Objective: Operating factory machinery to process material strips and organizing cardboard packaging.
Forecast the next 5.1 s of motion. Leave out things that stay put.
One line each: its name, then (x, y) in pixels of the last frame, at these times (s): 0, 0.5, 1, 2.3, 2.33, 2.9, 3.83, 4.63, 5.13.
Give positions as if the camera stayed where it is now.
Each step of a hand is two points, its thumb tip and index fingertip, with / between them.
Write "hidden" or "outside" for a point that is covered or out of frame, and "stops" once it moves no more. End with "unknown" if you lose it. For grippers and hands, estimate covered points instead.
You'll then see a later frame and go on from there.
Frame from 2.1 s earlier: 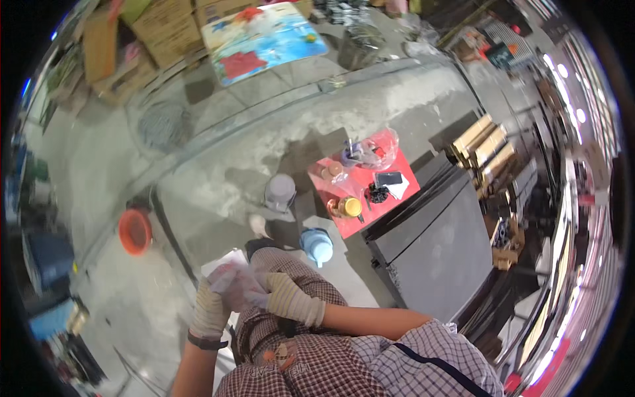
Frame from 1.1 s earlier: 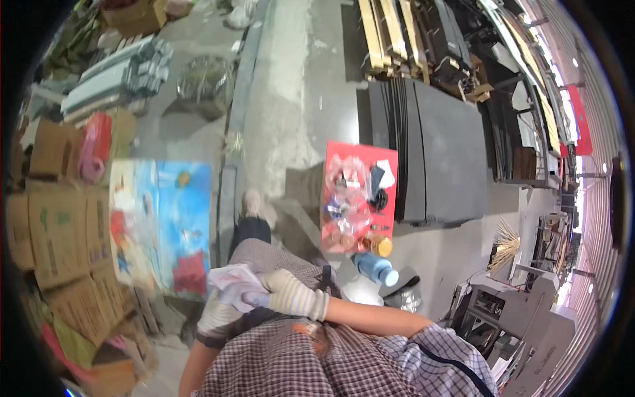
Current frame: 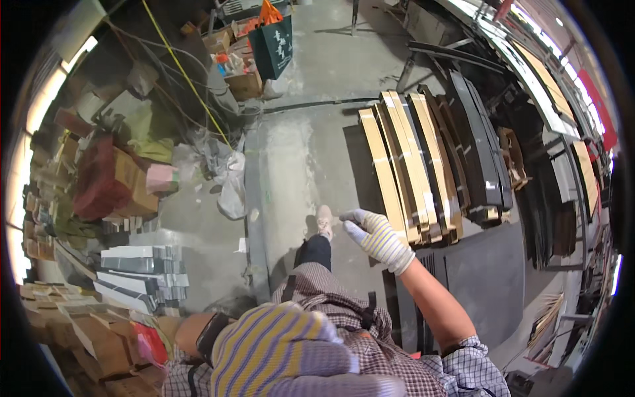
left hand: (348, 383)/(350, 361) outside outside (247, 48)/(248, 51) (246, 51)/(246, 54) (232, 68)/(231, 75) (237, 44)/(239, 48) stops
right hand: (348, 227)/(345, 221) (414, 160)/(415, 162) (351, 6)/(351, 7) (260, 10)/(261, 13) (261, 11)/(262, 14) (267, 26)/(269, 27) (255, 63)/(255, 66) (261, 59)/(260, 63) (267, 63)/(264, 66)

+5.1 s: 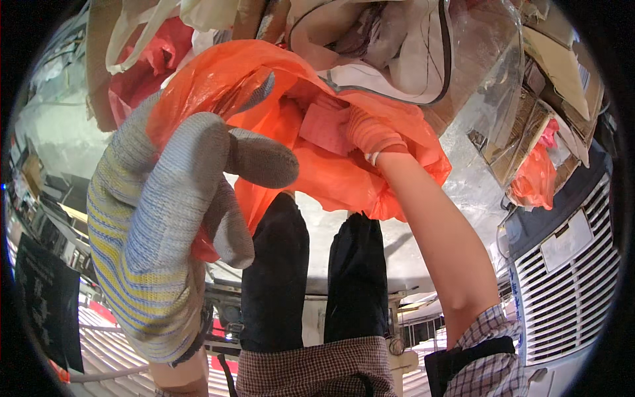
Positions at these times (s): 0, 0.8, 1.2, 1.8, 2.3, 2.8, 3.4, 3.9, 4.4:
orange plastic bag: (298, 129) (337, 164) (337, 164) (337, 164) (337, 164) hidden hidden hidden hidden
stack of pink-printed paper slips: (326, 127) (301, 286) (271, 391) outside (134, 389) (53, 331) hidden hidden hidden
left hand: (201, 102)/(234, 99) (318, 312)/(305, 249) (252, 362)/(251, 302) outside (134, 391)/(128, 381) (57, 338)/(49, 317) unknown
right hand: (349, 112)/(352, 98) (314, 317)/(330, 274) outside outside (112, 393)/(108, 375) (51, 333)/(50, 327) unknown

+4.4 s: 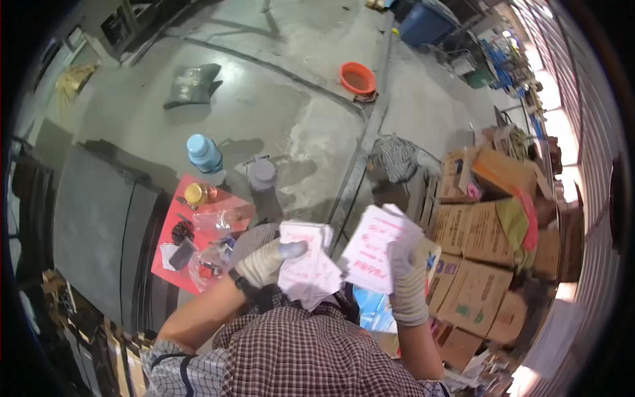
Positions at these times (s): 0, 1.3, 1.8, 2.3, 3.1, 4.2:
stack of pink-printed paper slips: (378, 248) (219, 23) (189, 36) (168, 42) (73, 73) hidden
smaller stack of pink-printed paper slips: (308, 263) (187, 159) (196, 186) (204, 197) (59, 121) hidden
left hand: (305, 245)/(325, 240) (191, 169)/(190, 165) (208, 192)/(204, 190) (216, 191)/(210, 193) (75, 70)/(76, 75) unknown
right hand: (392, 247)/(393, 229) (215, 21)/(214, 22) (187, 35)/(183, 38) (166, 39)/(163, 40) (71, 72)/(71, 77) unknown

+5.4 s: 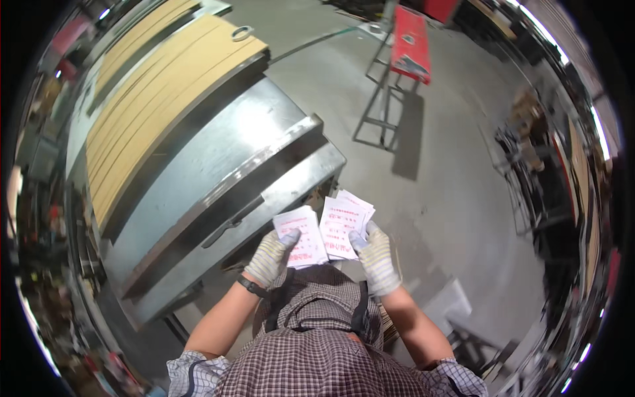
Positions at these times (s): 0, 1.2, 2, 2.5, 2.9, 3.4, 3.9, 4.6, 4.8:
yellow and black cutter: hidden hidden hidden outside outside outside outside (508, 17) (506, 16)
left hand: (297, 232)/(303, 224) (285, 105)/(257, 100) (477, 36)/(475, 35) (484, 19)/(482, 19) outside outside outside (503, 17)/(502, 18) (499, 16)/(498, 17)
right hand: (351, 234)/(350, 228) (449, 137)/(443, 142) (508, 115)/(506, 117) (503, 68)/(501, 68) (506, 53)/(505, 54) (520, 64)/(519, 65) (520, 37)/(519, 37) (506, 22)/(505, 24) (502, 19)/(502, 22)

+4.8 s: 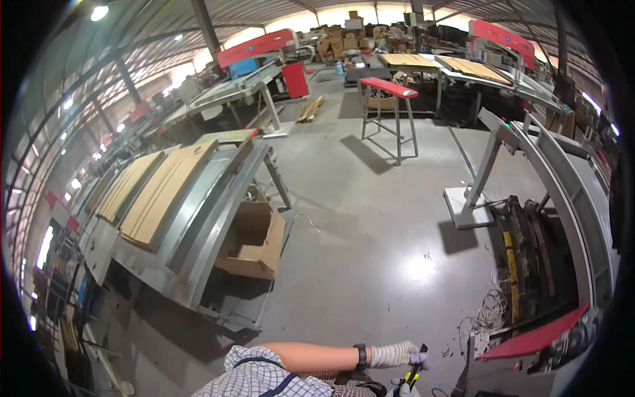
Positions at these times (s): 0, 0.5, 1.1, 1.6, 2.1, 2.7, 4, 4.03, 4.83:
yellow and black cutter: (412, 375) (500, 324) (552, 337) (571, 338) (572, 337) (579, 286) hidden hidden hidden
left hand: (427, 356)/(428, 366) (508, 241)/(503, 258) (530, 214)/(525, 223) (565, 230)/(559, 238) (578, 262)/(571, 267) (579, 316)/(581, 321) (533, 267)/(532, 269) (532, 266)/(531, 268) (524, 267)/(522, 270)
right hand: (408, 385)/(399, 383) (491, 332)/(483, 334) (545, 352)/(539, 350) (560, 350)/(556, 347) (560, 346)/(557, 342) (570, 297)/(564, 300) unknown

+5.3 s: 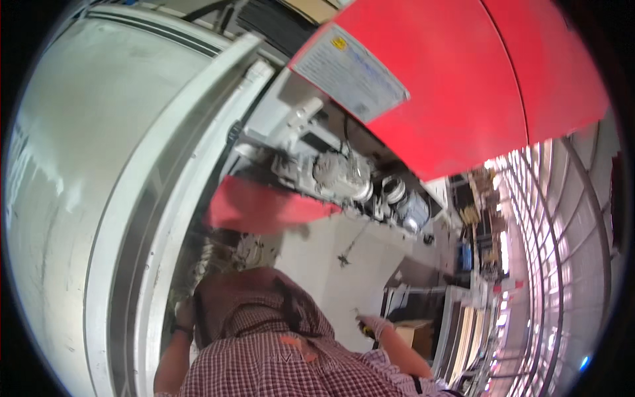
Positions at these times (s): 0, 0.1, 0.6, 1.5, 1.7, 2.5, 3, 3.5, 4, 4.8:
yellow and black cutter: (364, 326) (364, 317) (285, 289) (433, 163) hidden hidden hidden hidden hidden hidden
left hand: (195, 302)/(194, 302) (192, 297)/(192, 297) (248, 257)/(260, 266) (247, 376)/(230, 378) (270, 390)/(250, 394) outside outside/(314, 396) outside outside outside
right hand: (355, 316)/(358, 321) (356, 306)/(358, 312) (293, 282)/(288, 285) (437, 157)/(442, 147) unknown

